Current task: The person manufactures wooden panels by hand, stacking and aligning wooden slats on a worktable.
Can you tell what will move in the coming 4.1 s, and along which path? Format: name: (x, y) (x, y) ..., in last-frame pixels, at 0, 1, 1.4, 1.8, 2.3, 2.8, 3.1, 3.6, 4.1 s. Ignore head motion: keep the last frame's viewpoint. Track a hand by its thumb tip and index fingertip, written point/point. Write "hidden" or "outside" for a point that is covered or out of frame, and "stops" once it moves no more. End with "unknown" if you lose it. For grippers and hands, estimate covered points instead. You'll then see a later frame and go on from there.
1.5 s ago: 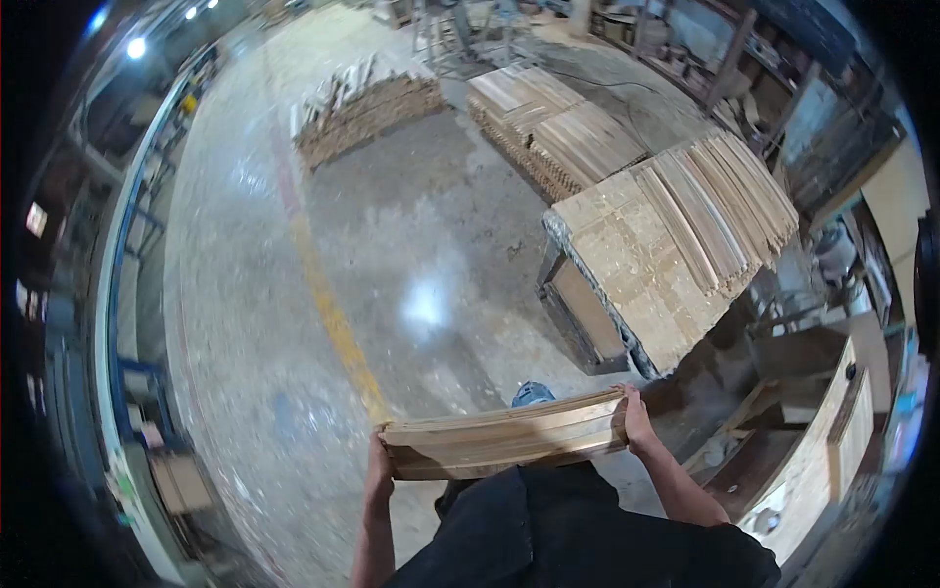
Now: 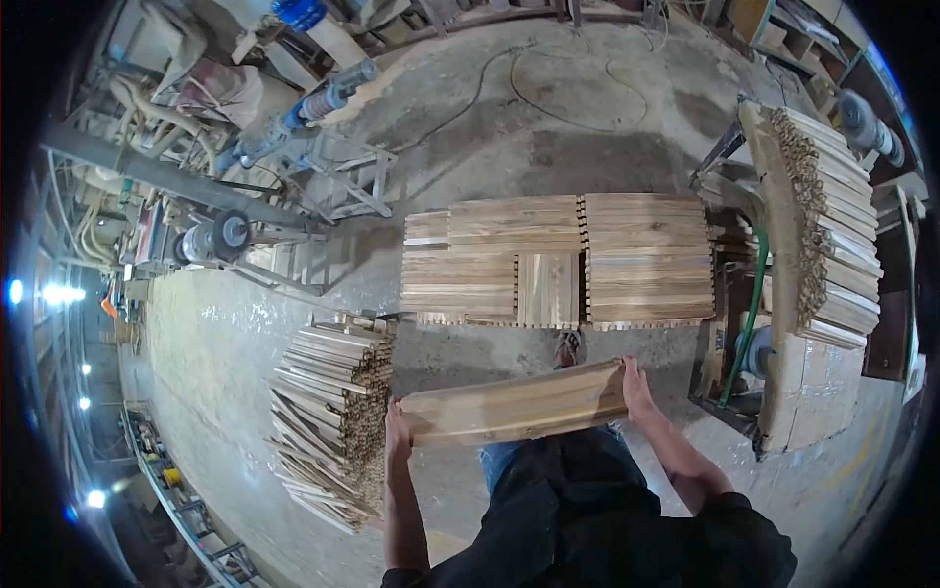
bundle of wooden slats: (514, 406) (444, 307) stops
small bunch of wooden slats: hidden hidden hidden hidden (439, 281) (474, 261) (514, 263) (524, 261) (515, 252)
left hand: (391, 403)/(408, 403) (376, 278)/(380, 285) (375, 271)/(383, 278) (377, 275)/(382, 275) (378, 278)/(380, 281) (411, 255)/(412, 258) (449, 253)/(449, 260) (450, 249)/(451, 258) (434, 245)/(436, 254)
right hand: (631, 353)/(617, 367) (496, 267)/(499, 281) (490, 264)/(496, 273) (493, 267)/(501, 276) (495, 270)/(502, 279) (541, 256)/(540, 260) (585, 261)/(577, 259) (585, 257)/(574, 256) (561, 260)/(558, 263)

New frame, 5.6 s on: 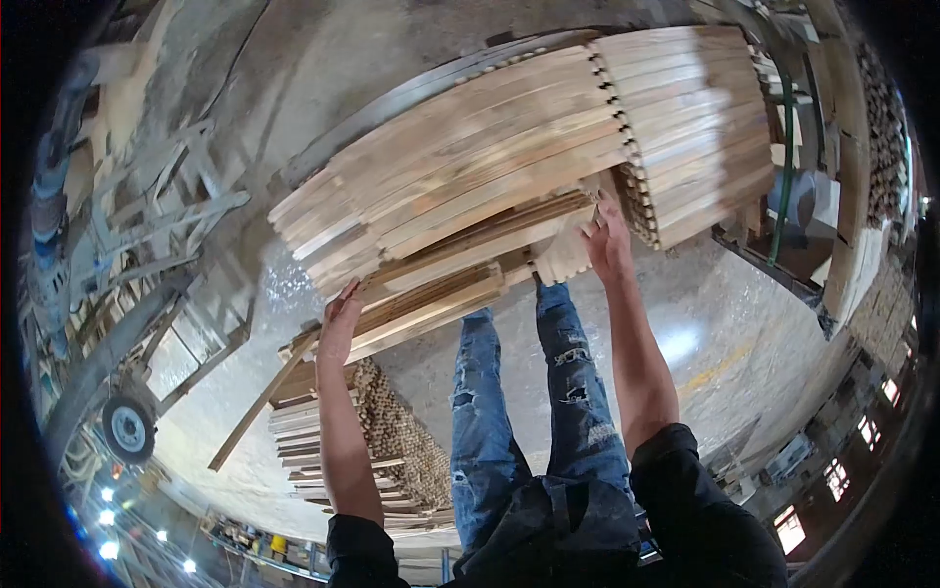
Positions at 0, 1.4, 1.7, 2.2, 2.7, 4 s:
small bunch of wooden slats: (477, 244) (508, 205) stops
small bunch of wooden slats: hidden hidden hidden hidden (398, 321) (526, 226)
left hand: (357, 301)/(358, 283) (387, 273)/(391, 268) (389, 278)/(390, 268) (308, 342)/(313, 338) (294, 337)/(301, 329) (366, 272)/(372, 267)
right hand: (605, 208)/(600, 191) (622, 172)/(596, 165) (618, 173)/(592, 169) (496, 285)/(497, 255) (489, 280)/(488, 254) (632, 194)/(606, 181)

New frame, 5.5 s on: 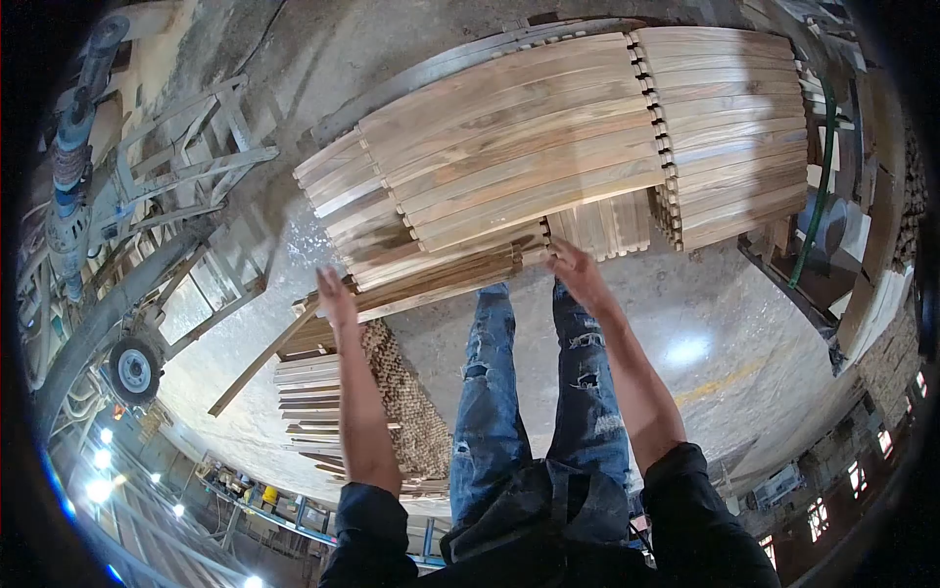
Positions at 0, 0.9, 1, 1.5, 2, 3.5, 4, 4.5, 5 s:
bundle of wooden slats: (429, 285) (458, 279) (483, 263) (526, 230) (519, 223) (530, 224) (522, 244) (527, 242) (517, 244)
left hand: (329, 265)/(319, 267) (334, 296)/(354, 290) (352, 283)/(372, 277) (390, 241)/(405, 238) (390, 241)/(406, 242) (390, 229)/(414, 245) (386, 233)/(405, 238) (386, 230)/(394, 237) (377, 235)/(378, 243)
right hand: (553, 251)/(555, 239) (565, 262)/(568, 236) (601, 247)/(602, 223) (654, 205)/(651, 198) (644, 194)/(619, 182) (820, 152)/(818, 155) (809, 108)/(794, 116) (808, 110)/(789, 117) (807, 111)/(802, 115)

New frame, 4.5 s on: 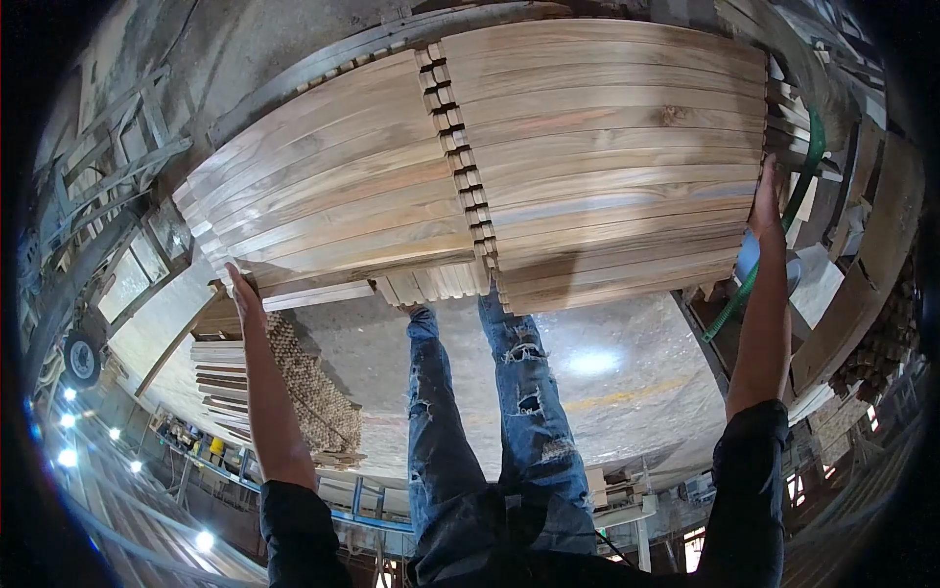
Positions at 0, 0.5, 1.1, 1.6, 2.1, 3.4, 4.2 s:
left hand: (226, 266)/(245, 262) (228, 263)/(241, 260) (228, 262)/(247, 257) (226, 261)/(246, 261) (198, 239)/(212, 231) (417, 354)/(388, 316) (319, 395)/(321, 392)
right hand: (774, 156)/(747, 155) (773, 156)/(768, 157) (774, 156)/(757, 157) (770, 158)/(766, 157) (779, 122)/(781, 124) (497, 385)/(521, 357) (469, 495)/(477, 481)

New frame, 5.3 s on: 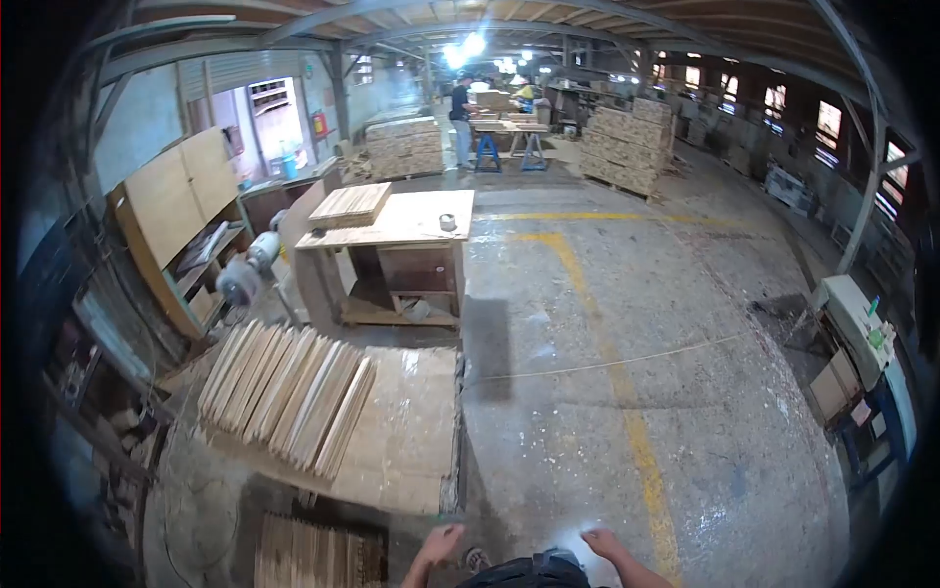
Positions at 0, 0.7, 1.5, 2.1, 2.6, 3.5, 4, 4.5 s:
bundle of wooden slats: (342, 220) (342, 220) (342, 220) (342, 220) (342, 220) (376, 215) (377, 215) (376, 202)
left hand: (461, 531)/(460, 532) (540, 318)/(537, 324) (511, 182)/(511, 185) (497, 162)/(496, 164) (459, 147)/(458, 148) (357, 203)/(359, 214) (351, 215)/(359, 227) (344, 183)/(345, 193)
right hand: (581, 538)/(587, 537) (597, 363)/(604, 370) (556, 254)/(560, 255) (522, 174)/(525, 179) (512, 205)/(515, 208) (378, 180)/(382, 192) stops

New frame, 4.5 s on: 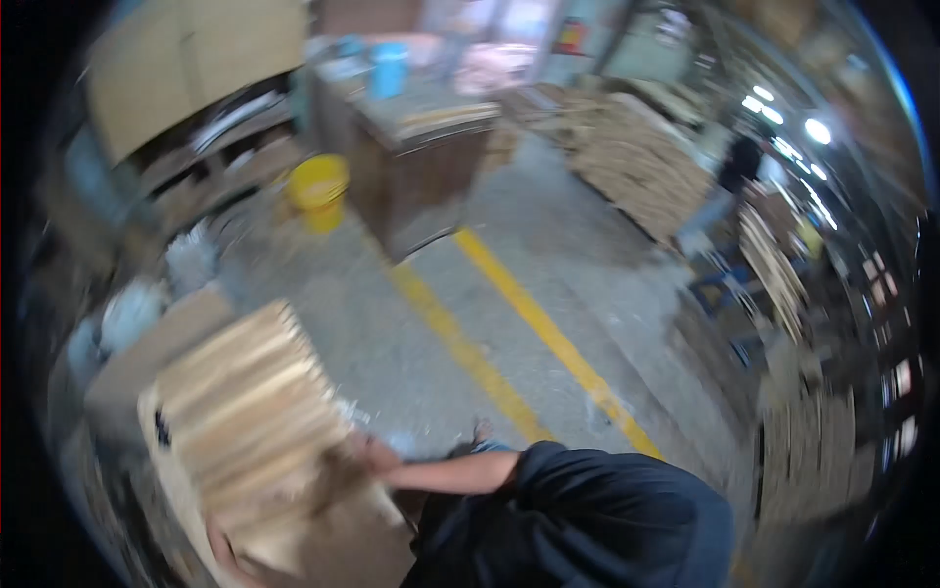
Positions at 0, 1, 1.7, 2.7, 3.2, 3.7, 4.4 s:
bundle of wooden slats: (294, 500) (342, 488) (333, 495) (333, 495) (342, 490) (364, 483) (360, 484)
single wooden slat: hidden (324, 463) (324, 462) (281, 465) (292, 460) stops
left hand: (287, 330)/(297, 339) (242, 516)/(252, 518) (233, 497)/(251, 505) (212, 508)/(208, 505) (252, 521)/(254, 517) (324, 388)/(325, 367) (318, 391)/(317, 371)
right hand: (349, 434)/(363, 446) (411, 408)/(420, 421) (400, 405)/(400, 410) (357, 423)/(356, 401) (413, 407)/(413, 421) (413, 406)/(413, 418) (413, 411)/(421, 428)

